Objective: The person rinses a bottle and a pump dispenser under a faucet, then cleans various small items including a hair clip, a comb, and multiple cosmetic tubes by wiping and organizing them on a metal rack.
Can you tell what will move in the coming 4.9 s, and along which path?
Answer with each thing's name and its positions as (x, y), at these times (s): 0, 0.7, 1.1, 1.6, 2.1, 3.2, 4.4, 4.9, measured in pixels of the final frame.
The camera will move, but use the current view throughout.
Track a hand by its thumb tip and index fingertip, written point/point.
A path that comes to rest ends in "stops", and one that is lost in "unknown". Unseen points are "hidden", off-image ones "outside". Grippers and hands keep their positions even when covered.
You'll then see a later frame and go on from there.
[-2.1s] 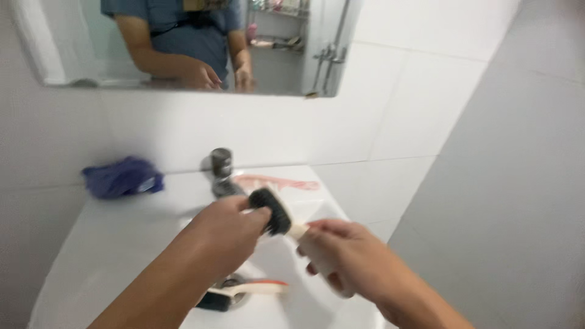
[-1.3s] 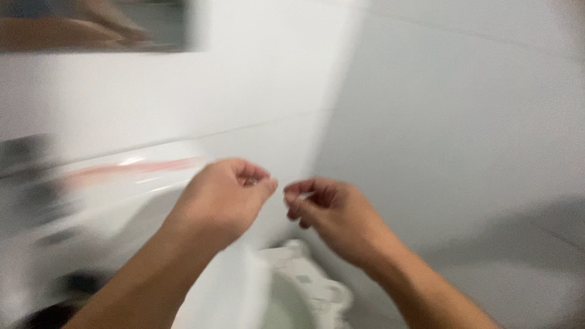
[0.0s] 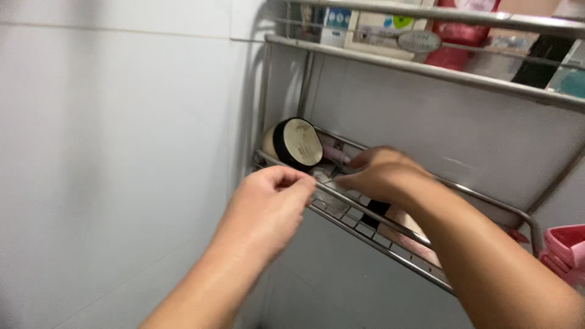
stack of white, green and blue sample sachets: (329, 187) (317, 153) (306, 164) (318, 171) (314, 198) (265, 208) (286, 191) (282, 190)
left hand: (312, 181)/(310, 196) (303, 150)/(302, 165) (308, 161)/(315, 159) (320, 169)/(325, 165) (325, 180)/(311, 177) (252, 179)/(261, 190) (285, 178)/(292, 178) (280, 180)/(287, 181)
right hand: (336, 186)/(354, 169) (329, 137)/(329, 154) (325, 149)/(320, 158) (342, 134)/(322, 158) (323, 156)/(307, 177) (348, 175)/(355, 169) (345, 168)/(356, 180) (340, 164)/(352, 182)

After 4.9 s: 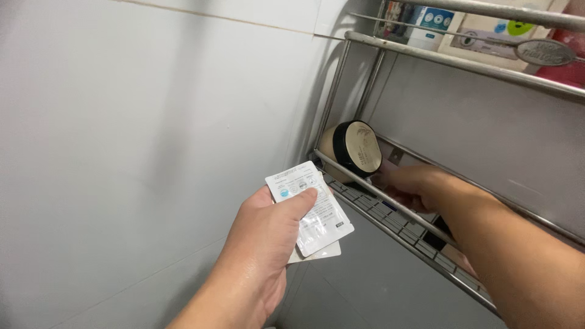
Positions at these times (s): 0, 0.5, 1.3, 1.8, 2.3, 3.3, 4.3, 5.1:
stack of white, green and blue sample sachets: (310, 210) (314, 216) (322, 213) (336, 195) (352, 204) outside (323, 171) hidden
left hand: (306, 194)/(312, 193) (314, 193)/(318, 190) (318, 193)/(322, 193) (335, 160)/(353, 163) (341, 150)/(366, 157) outside (285, 98)/(349, 91) unknown
right hand: (373, 174)/(385, 197) (375, 181)/(385, 192) (417, 166)/(423, 165) (402, 198)/(398, 164) (391, 165)/(390, 179) outside (364, 178)/(385, 198) unknown

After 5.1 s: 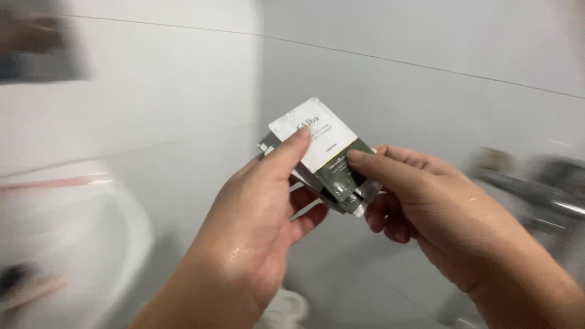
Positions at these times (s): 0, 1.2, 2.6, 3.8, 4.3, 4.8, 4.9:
left hand: (291, 137)/(310, 166) (214, 153)/(221, 163) unknown
right hand: (361, 157)/(352, 186) (245, 188)/(241, 203) unknown

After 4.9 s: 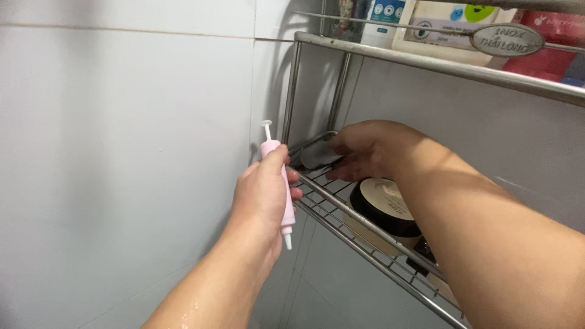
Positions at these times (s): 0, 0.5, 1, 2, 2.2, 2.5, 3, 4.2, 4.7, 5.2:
pink syringe-shaped tube: (280, 186) (284, 186) (291, 189) (264, 210) (261, 209) (258, 210) (265, 209) hidden hidden hidden
bunch of white, green and purple sample sachets: (316, 154) (312, 166) (328, 155) (289, 181) (286, 181) (283, 181) (291, 180) hidden hidden hidden
left hand: (283, 144)/(293, 162) (288, 150)/(295, 166) (299, 120)/(304, 158) (286, 143)/(289, 177) (283, 143)/(287, 179) (275, 142)/(281, 174) (282, 138)/(286, 171) unknown
right hand: (331, 146)/(337, 154) (304, 146)/(309, 169) (337, 128)/(332, 145) (302, 161)/(320, 158) (304, 159)/(319, 159) (302, 158)/(309, 152) (310, 148)/(312, 141) unknown

